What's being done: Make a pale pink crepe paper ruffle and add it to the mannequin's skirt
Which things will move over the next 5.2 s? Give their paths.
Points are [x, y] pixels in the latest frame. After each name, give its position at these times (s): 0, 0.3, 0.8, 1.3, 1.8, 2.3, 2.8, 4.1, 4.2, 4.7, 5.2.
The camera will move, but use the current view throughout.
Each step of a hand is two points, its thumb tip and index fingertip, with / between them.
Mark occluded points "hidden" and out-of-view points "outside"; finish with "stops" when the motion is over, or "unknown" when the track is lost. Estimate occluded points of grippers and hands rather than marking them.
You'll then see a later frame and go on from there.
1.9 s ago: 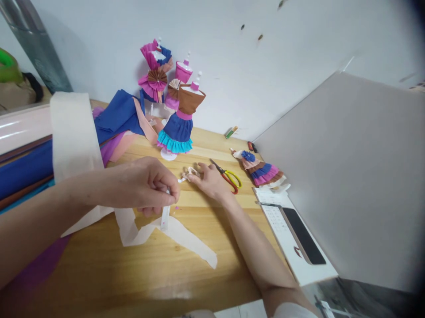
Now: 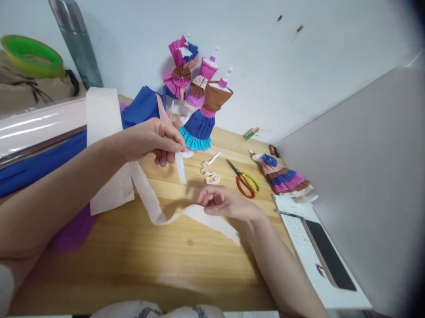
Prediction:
white double-sided tape roll: [181, 166] [179, 159] [187, 179] [185, 178] [186, 177] [186, 177] [186, 176] [186, 170] stops
pale pink crepe paper strip: [181, 212] [193, 224] stops
curled white tape backing scraps: [210, 175] [210, 175] [209, 171] [213, 168] [222, 175] [203, 182] [202, 184] [199, 173] [192, 177] [190, 189] [182, 193]
short white tape backing strip: [214, 158] [214, 158] [214, 158] [214, 158] [214, 158] [214, 158] [214, 158] [184, 206] [184, 199] [188, 195] hidden
left hand: [186, 153]/[183, 153] [181, 143]/[179, 144] [192, 170]/[188, 169] [173, 179]/[184, 172] [171, 182]/[185, 174] [171, 174]/[176, 171] [172, 172]/[173, 172] [208, 189]/[203, 197] [207, 183]/[200, 193] [205, 174]/[198, 183] [202, 180]/[198, 190]
right hand: [203, 214]/[200, 205] [225, 221]/[224, 224] [208, 181]/[204, 159] [210, 170]/[210, 169] [213, 171]/[210, 168] [204, 182]/[194, 179] [202, 184]/[193, 181] [210, 173]/[206, 173] [208, 176]/[201, 176] [201, 183]/[202, 184] [200, 192]/[191, 192]

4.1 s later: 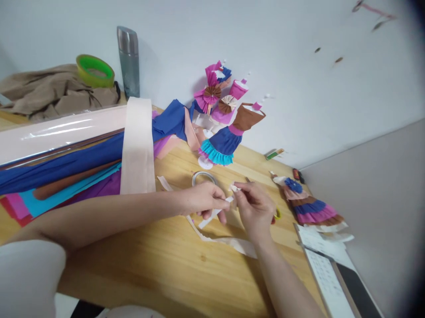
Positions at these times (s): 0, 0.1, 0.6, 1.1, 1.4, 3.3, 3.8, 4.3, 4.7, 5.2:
pale pink crepe paper strip: [207, 238] [207, 238] [207, 238] [207, 238] [207, 238] [207, 238] [207, 238] [207, 238] [186, 215] [214, 223]
curled white tape backing scraps: [234, 188] [228, 190] [231, 203] [226, 205] [243, 205] hidden hidden hidden hidden hidden
short white tape backing strip: [211, 217] [211, 210] [217, 207] hidden hidden hidden hidden hidden hidden hidden
left hand: [231, 205]/[225, 211] [230, 198]/[223, 207] [229, 189]/[222, 197] [225, 194]/[221, 203] [236, 191]/[229, 214] [255, 247]/[251, 256] [223, 195]/[223, 194] [191, 170]/[196, 174] [196, 175]/[198, 181] [189, 172]/[195, 181]
right hand: [234, 189]/[229, 188] [231, 191]/[224, 189] [225, 197]/[225, 198] [224, 206]/[216, 204] [229, 199]/[228, 201] unknown

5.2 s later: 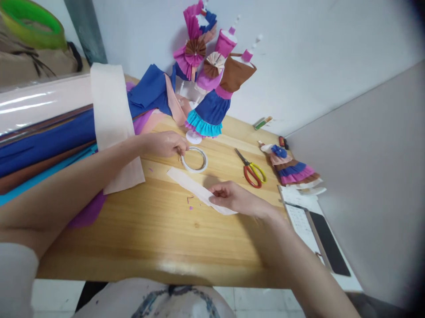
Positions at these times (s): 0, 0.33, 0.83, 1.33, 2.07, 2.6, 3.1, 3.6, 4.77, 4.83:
pale pink crepe paper strip: [205, 194] [204, 188] [197, 187] [191, 177] [193, 168] [193, 167] [188, 158] [186, 154] [217, 174] [221, 173]
left hand: [175, 149]/[183, 158] [185, 142]/[196, 137] [190, 172]/[190, 173] [171, 159]/[171, 157] [168, 158]/[161, 154] [154, 148]/[149, 147] [141, 132]/[138, 136] [137, 130]/[133, 132] [183, 150]/[188, 154] [180, 144]/[187, 150]
right hand: [208, 201]/[208, 203] [208, 195]/[208, 196] [204, 186]/[200, 187] [219, 193]/[211, 184] [233, 188]/[226, 184] [238, 188]/[230, 183] [243, 184]/[241, 182] [246, 178]/[249, 178] [227, 174]/[228, 178] [234, 175]/[236, 179]

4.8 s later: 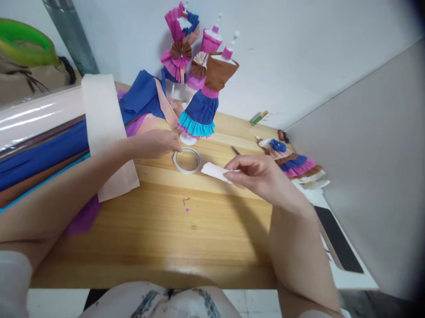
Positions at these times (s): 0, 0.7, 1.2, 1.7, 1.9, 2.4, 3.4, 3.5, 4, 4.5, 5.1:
white double-sided tape roll: [187, 160] [186, 160] [188, 159] [190, 160] [192, 158] [189, 164] [193, 171] [190, 173] [188, 174] [181, 176] [180, 174]
pale pink crepe paper strip: [218, 173] [248, 191] [254, 194] [231, 196] [233, 196] [236, 200] [241, 195] [239, 198] [266, 211] [258, 217] [236, 209]
left hand: [172, 147]/[180, 153] [172, 154]/[180, 159] [174, 156]/[175, 158] [181, 157]/[180, 154] [183, 153]/[181, 149] [176, 159]/[183, 160] [187, 175]/[179, 177] [186, 179]/[179, 180] [184, 181]/[181, 181] [181, 183]/[178, 181] [177, 187]/[184, 184]
right hand: [224, 175]/[227, 179] [194, 182]/[188, 187] [196, 182]/[197, 185] [217, 180]/[214, 181] [218, 178]/[215, 180] [222, 183]/[216, 184] [220, 168]/[221, 164] [216, 174]/[217, 169] [190, 199]/[196, 206] [191, 202]/[196, 206] [187, 185]/[193, 194]

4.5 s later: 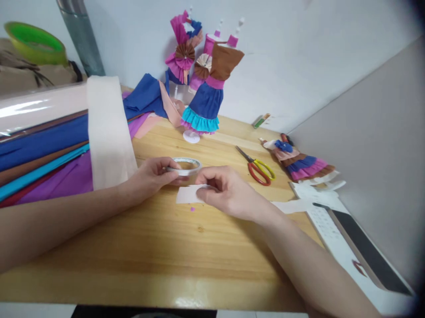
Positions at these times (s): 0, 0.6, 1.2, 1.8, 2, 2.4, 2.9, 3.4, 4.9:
pale pink crepe paper strip: [279, 207] [250, 200] [250, 202] [250, 203] [249, 203] [254, 204] [260, 205] [262, 206] [248, 205]
right hand: [197, 194]/[203, 198] [191, 178]/[198, 187] [189, 179]/[197, 188] [190, 179]/[193, 185] [188, 180]/[190, 188] [190, 180]/[190, 185] [190, 177]/[192, 181] [191, 174]/[198, 182] [179, 183]/[183, 186]

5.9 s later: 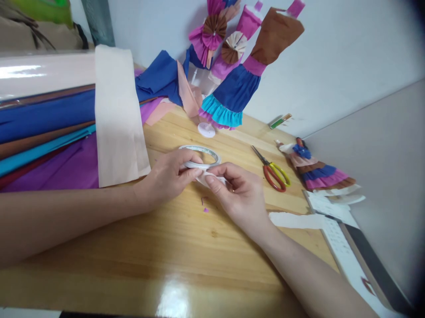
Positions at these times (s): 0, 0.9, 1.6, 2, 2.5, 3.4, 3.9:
left hand: [199, 170]/[200, 170] [198, 172]/[200, 174] [201, 172]/[202, 175] [200, 174]/[200, 182] [204, 173]/[204, 176] [196, 167]/[197, 172] [199, 169]/[198, 172]
right hand: [205, 175]/[206, 183] [206, 177]/[212, 190] [207, 174]/[217, 188] [203, 177]/[217, 187] [204, 174]/[215, 184] [211, 176]/[214, 180] [204, 178]/[209, 186]

